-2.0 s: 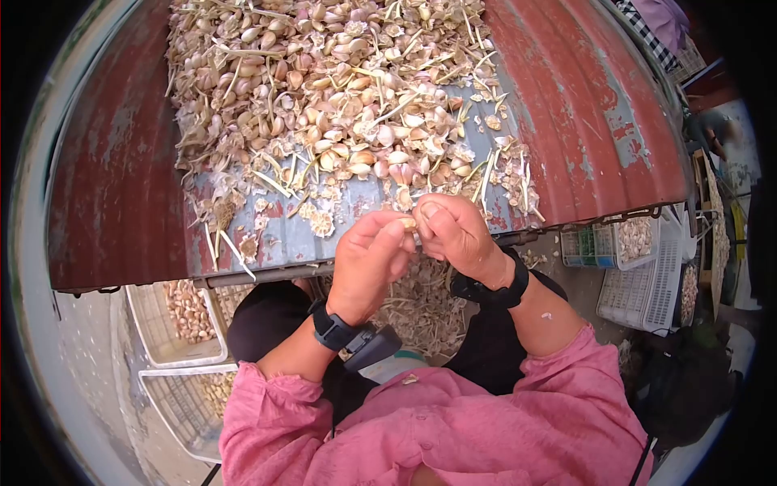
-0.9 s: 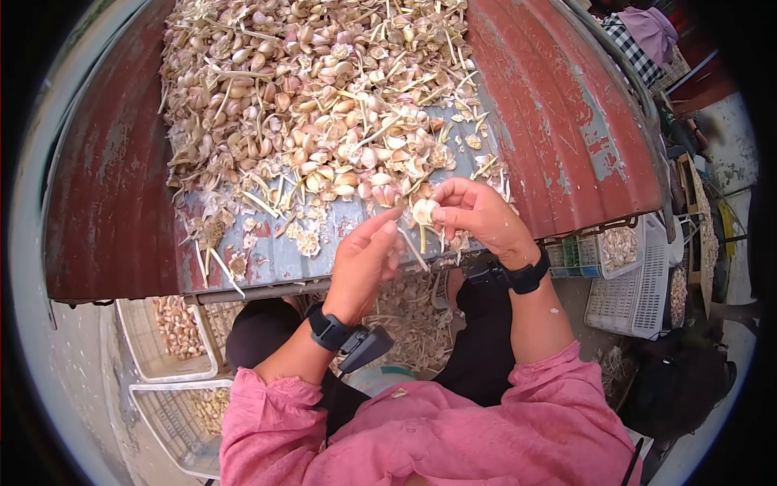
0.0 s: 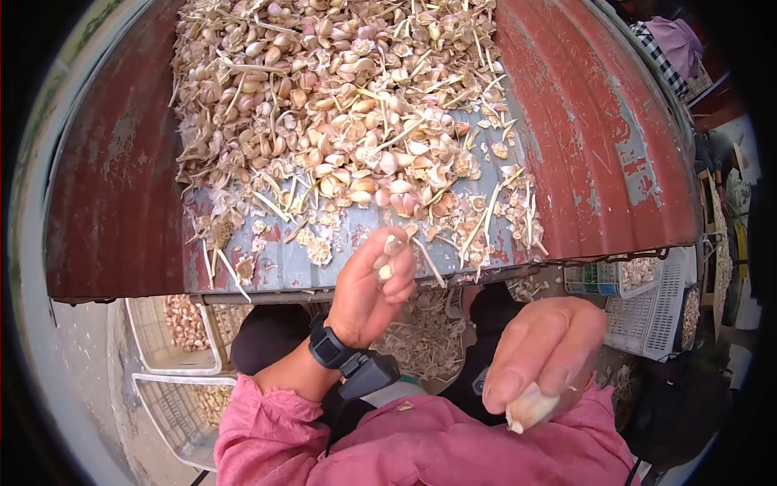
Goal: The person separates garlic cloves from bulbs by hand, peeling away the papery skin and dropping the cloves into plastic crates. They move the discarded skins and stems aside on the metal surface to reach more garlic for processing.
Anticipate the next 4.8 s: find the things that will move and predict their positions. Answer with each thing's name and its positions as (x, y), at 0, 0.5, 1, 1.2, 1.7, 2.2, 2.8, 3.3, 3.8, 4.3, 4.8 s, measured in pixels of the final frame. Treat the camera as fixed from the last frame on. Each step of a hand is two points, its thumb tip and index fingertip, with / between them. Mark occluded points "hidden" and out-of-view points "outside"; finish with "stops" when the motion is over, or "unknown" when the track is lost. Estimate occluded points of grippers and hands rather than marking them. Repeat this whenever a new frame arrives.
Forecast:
first handful of garlic cloves: (388, 259) (408, 283) (416, 317) (419, 333) (429, 381) (385, 281) (377, 247) (388, 259) (386, 265) (386, 265) (397, 277)
pale garlic clove with pointed tip: (531, 408) (530, 286) (517, 209) (509, 208) (505, 227) hidden hidden hidden hidden hidden hidden
tan garlic piece with husk: hidden hidden hidden hidden hidden (447, 202) (408, 232) (415, 250) (419, 257) (421, 257) hidden
left hand: (382, 236)/(402, 237) (406, 256)/(427, 262) (456, 474)/(479, 477) outside (435, 375)/(459, 374) (380, 252)/(391, 250) (400, 240)/(397, 223) (403, 250)/(413, 243) (407, 259)/(416, 250) (408, 261)/(419, 250) (402, 254)/(410, 238)
right hand: (546, 412)/(546, 379) (570, 459)/(570, 458) (520, 211)/(519, 196) (511, 210)/(507, 194) (501, 234)/(508, 213) (458, 198)/(461, 192) (417, 241)/(411, 222) (425, 254)/(411, 241) (431, 262)/(418, 250) (438, 253)/(428, 242) (475, 189)/(468, 177)

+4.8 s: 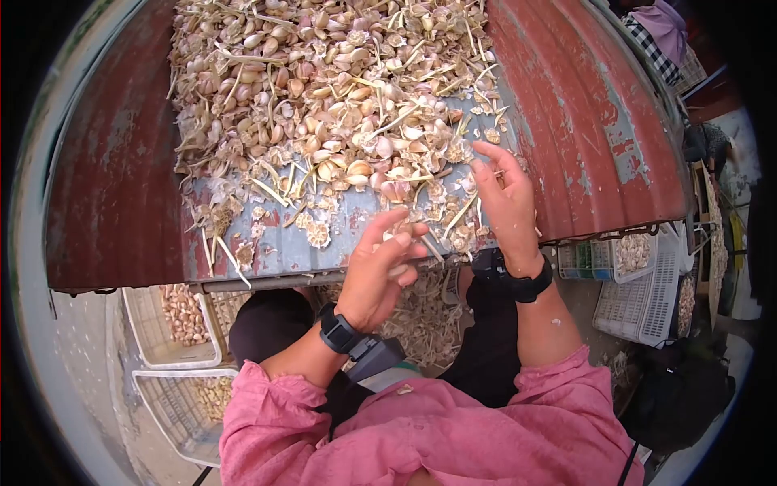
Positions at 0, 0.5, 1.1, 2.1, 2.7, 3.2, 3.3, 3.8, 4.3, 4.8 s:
first handful of garlic cloves: (396, 255) (365, 248) (170, 329) hidden hidden hidden hidden hidden hidden hidden
small white garlic clove: hidden hidden hidden (424, 223) (359, 235) (370, 245) (371, 246) (387, 248) hidden hidden
left hand: (399, 231)/(407, 217) (354, 223)/(370, 214) (145, 327)/(161, 306) (419, 233)/(422, 226) (348, 216)/(363, 216) (361, 225)/(376, 228) (361, 225)/(376, 227) (369, 227)/(393, 228) (378, 225)/(390, 216) (378, 223)/(385, 214)
right hand: (468, 169)/(462, 158) (420, 186)/(412, 175) (457, 194)/(463, 192) (429, 225)/(437, 217) (438, 207)/(430, 195) (442, 195)/(438, 184) (444, 199)/(441, 190) (433, 196)/(425, 182) (419, 213)/(403, 195) (409, 222)/(405, 204)

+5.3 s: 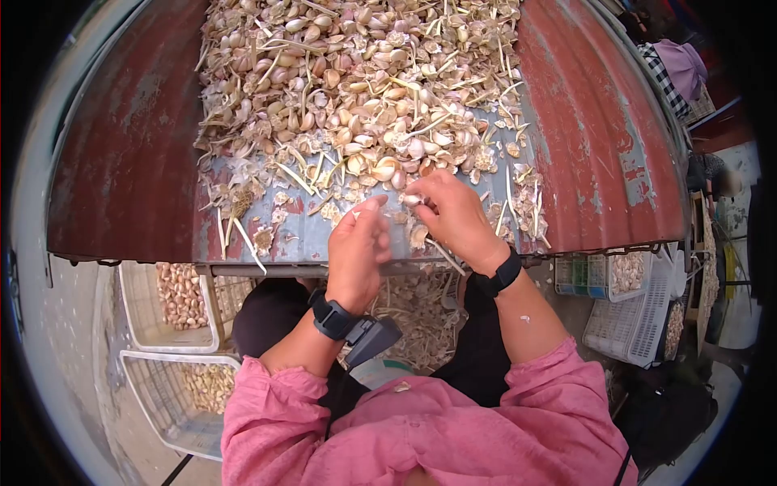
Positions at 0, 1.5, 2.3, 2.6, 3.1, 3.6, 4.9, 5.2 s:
pinkish garlic bulb: (413, 196) (423, 220) (417, 223) hidden hidden hidden hidden hidden
second handful of garlic cloves: hidden hidden hidden (399, 223) (411, 240) (355, 231) (401, 248) (421, 258)
left hand: (371, 207)/(384, 200) (417, 212)/(422, 201) (407, 213)/(418, 208) (392, 207)/(413, 197) (397, 204)/(421, 193) (334, 201)/(356, 195) (391, 218)/(413, 218) (407, 220)/(440, 225)
right hand: (424, 205)/(417, 188) (463, 201)/(452, 213) (435, 220)/(438, 241) (470, 194)/(469, 192) (450, 194)/(445, 201) (379, 214)/(381, 201) (586, 463)/(573, 476) (466, 322)/(461, 304)

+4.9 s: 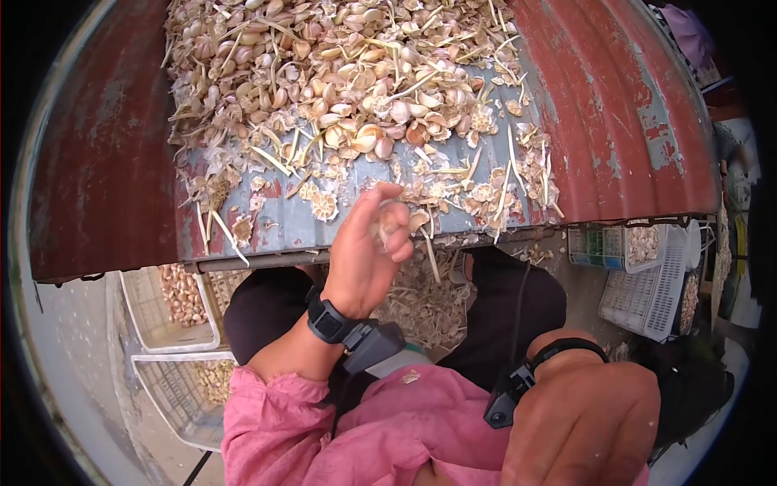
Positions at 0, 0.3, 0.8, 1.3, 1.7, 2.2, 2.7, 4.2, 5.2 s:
second handful of garlic cloves: (386, 227) (410, 238) (393, 226) (390, 219) (407, 220) (408, 239) (388, 216) (405, 228) (373, 230)
plump white garlic clove: hidden hidden (474, 153) (512, 287) (463, 247) (416, 211) (388, 212) (406, 222) (370, 230)
left hand: (371, 194)/(397, 191) (389, 195)/(431, 198) (386, 192)/(400, 193) (380, 185)/(394, 186) (401, 190)/(418, 191) (382, 184)/(423, 186) (375, 186)/(394, 184) (398, 193)/(420, 178) (365, 195)/(383, 179)
right hand: outside (454, 327)/(446, 306) (473, 162)/(474, 143) (521, 309)/(501, 269) (609, 481)/(608, 482) (437, 224)/(437, 197) (464, 166)/(462, 154) (428, 198)/(426, 174) (470, 145)/(464, 140)

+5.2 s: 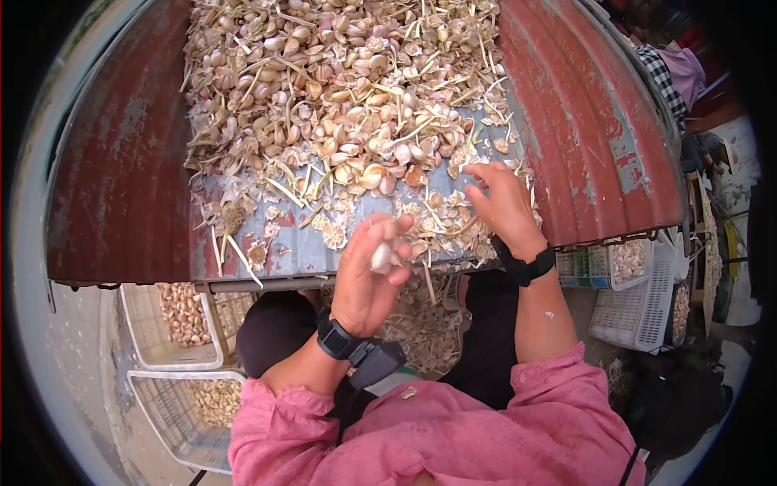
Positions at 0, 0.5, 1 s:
second handful of garlic cloves: (384, 256) (380, 250) (366, 246)
left hand: (378, 227)/(391, 213) (374, 226)/(377, 219) (363, 222)/(363, 212)
right hand: (462, 183)/(458, 178) (419, 192)/(420, 181) (399, 208)/(388, 187)

